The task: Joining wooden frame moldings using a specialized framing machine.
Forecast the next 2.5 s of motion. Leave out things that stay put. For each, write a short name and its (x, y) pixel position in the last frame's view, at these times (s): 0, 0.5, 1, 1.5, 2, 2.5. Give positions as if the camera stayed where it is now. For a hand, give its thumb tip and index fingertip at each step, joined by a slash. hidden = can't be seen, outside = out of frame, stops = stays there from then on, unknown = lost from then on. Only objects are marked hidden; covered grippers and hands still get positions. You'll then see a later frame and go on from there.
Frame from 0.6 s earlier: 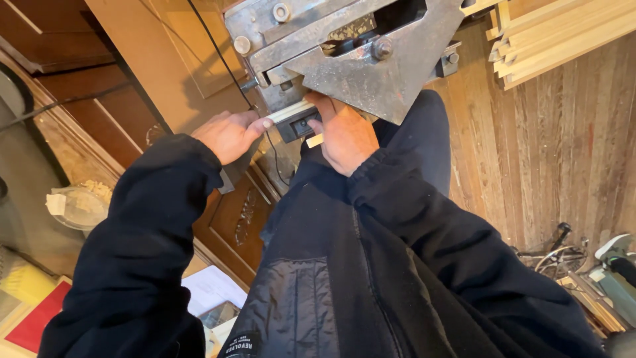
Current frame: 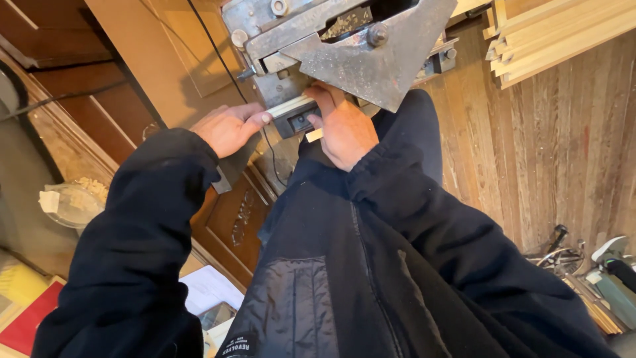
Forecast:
long pale wooden molding strip: (280, 110) (281, 109) (279, 109) (280, 107) (271, 111) (207, 170)
left hand: (267, 116)/(261, 122) (267, 115)/(261, 121) (267, 115)/(262, 120) (270, 114)/(263, 120) (259, 115)/(256, 118) (192, 186)/(236, 199)
right hand: (310, 122)/(310, 92) (310, 123)/(310, 93) (310, 122)/(309, 91) (312, 120)/(313, 91) (315, 117)/(311, 90) (322, 136)/(305, 106)

